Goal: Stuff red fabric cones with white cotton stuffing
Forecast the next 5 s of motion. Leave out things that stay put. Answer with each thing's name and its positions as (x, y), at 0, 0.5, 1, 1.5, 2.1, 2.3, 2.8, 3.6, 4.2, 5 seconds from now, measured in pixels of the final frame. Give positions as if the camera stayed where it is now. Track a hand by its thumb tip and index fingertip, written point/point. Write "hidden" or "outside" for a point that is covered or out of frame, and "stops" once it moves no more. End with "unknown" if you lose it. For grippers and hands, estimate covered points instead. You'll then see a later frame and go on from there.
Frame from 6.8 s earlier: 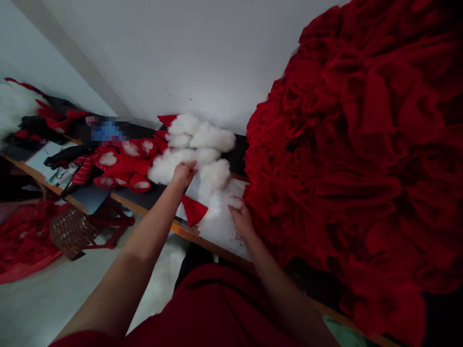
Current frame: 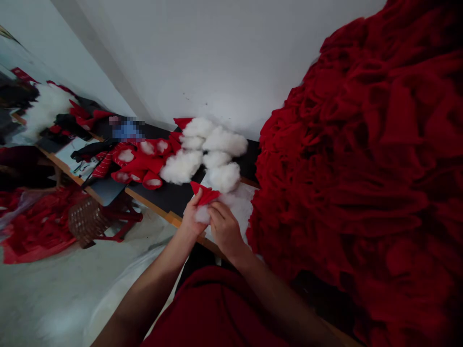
red fabric cone: (205, 196) (202, 201) (216, 190) (216, 199) (213, 199) (217, 197) (216, 198) (216, 198) (213, 199) (226, 206)
white cotton tuft: (203, 214) (208, 212) (222, 202) (219, 209) (212, 208) (215, 206) (216, 210) (218, 205) (212, 200) (224, 205)
left hand: (200, 188)/(208, 190) (198, 190)/(207, 191) (207, 191)/(207, 189) (209, 209)/(208, 203) (204, 207)/(206, 198) (210, 209)/(210, 195) (206, 203)/(206, 199) (213, 204)/(210, 197) (207, 203)/(206, 192) (219, 210)/(219, 201)
right hand: (214, 216)/(202, 214) (214, 217)/(208, 215) (221, 206)/(223, 195) (221, 210)/(223, 198) (223, 211)/(221, 200) (225, 207)/(225, 197) (226, 207)/(226, 201) (227, 207)/(230, 199) (219, 204)/(223, 198) (232, 210)/(235, 202)

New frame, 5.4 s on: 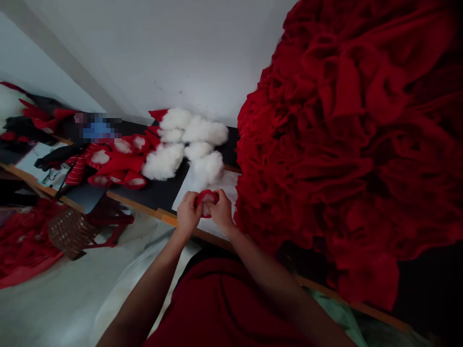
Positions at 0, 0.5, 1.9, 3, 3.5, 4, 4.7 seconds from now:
red fabric cone: (206, 201) (205, 201) (212, 194) (197, 188) (191, 188) (208, 186) (205, 186)
left hand: (198, 202)/(201, 199) (200, 204)/(201, 198) (206, 201)/(207, 195) (193, 179)/(202, 182) (190, 186)/(193, 174) (204, 190)/(199, 175) (197, 203)/(200, 195)
right hand: (210, 201)/(211, 195) (205, 202)/(206, 192) (217, 201)/(218, 192) (202, 203)/(197, 191) (209, 206)/(200, 201) (215, 192)/(213, 187) (218, 201)/(214, 192)

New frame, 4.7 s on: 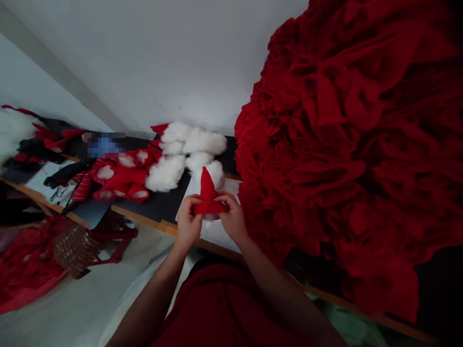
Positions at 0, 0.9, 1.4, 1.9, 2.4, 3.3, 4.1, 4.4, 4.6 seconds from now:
red fabric cone: (208, 196) (212, 197) (216, 196) (216, 195) (216, 196) (203, 198) (201, 199) (198, 199) (204, 199)
white cotton tuft: (209, 217) hidden hidden (219, 210) (220, 210) (201, 215) (200, 220) (199, 211) hidden
left hand: (200, 213)/(203, 205) (205, 207)/(208, 197) (209, 208)/(209, 199) (212, 206)/(211, 195) (213, 206)/(209, 198) (194, 189)/(209, 186) (195, 189)/(207, 186) (194, 189)/(203, 189) (197, 192)/(208, 190)
right hand: (221, 210)/(216, 201) (217, 205)/(217, 197) (222, 197)/(220, 195) (224, 203)/(225, 196) (228, 202)/(228, 196) (206, 214)/(196, 204) (205, 217)/(194, 205) (206, 215)/(197, 202) (204, 212)/(194, 202)

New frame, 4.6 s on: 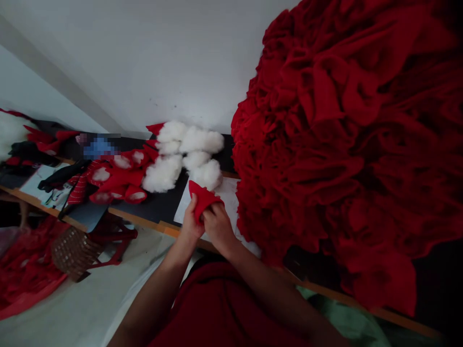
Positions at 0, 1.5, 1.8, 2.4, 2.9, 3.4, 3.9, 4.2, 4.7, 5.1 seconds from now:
red fabric cone: (202, 200) (207, 192) (195, 205) (206, 183) (214, 188) (217, 187) (213, 193) (201, 202) (195, 200) (197, 195)
white cotton tuft: hidden (208, 200) (197, 215) (206, 187) hidden hidden hidden hidden hidden hidden
small white cotton wisp: hidden hidden (208, 187) (220, 184) (216, 194) hidden hidden hidden hidden hidden
left hand: (194, 192)/(205, 190) (203, 182)/(210, 177) (190, 194)/(200, 189) (206, 174)/(207, 170) (211, 179)/(217, 180) (219, 198)/(214, 183) (203, 201)/(202, 194) (188, 191)/(202, 191) (187, 190)/(195, 189) (191, 188)/(201, 183)
right hand: (201, 212)/(192, 203) (218, 184)/(212, 180) (211, 186)/(208, 182) (221, 182)/(217, 184) (225, 192)/(217, 189) (225, 196)/(224, 190) (225, 197)/(225, 193) (214, 205)/(214, 198) (215, 212)/(207, 206) (203, 214)/(196, 197)

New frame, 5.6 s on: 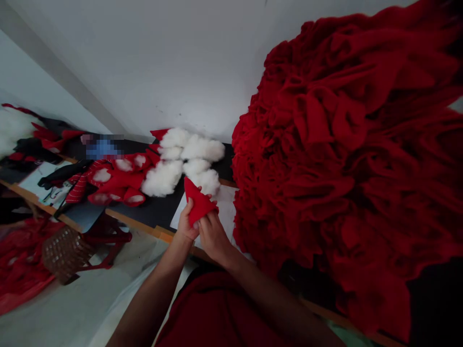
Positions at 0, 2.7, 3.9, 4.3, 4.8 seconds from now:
right hand: (201, 221)/(193, 203) (198, 218)/(195, 198) (204, 226)/(193, 214) (201, 224)/(194, 222) (209, 211)/(205, 200)

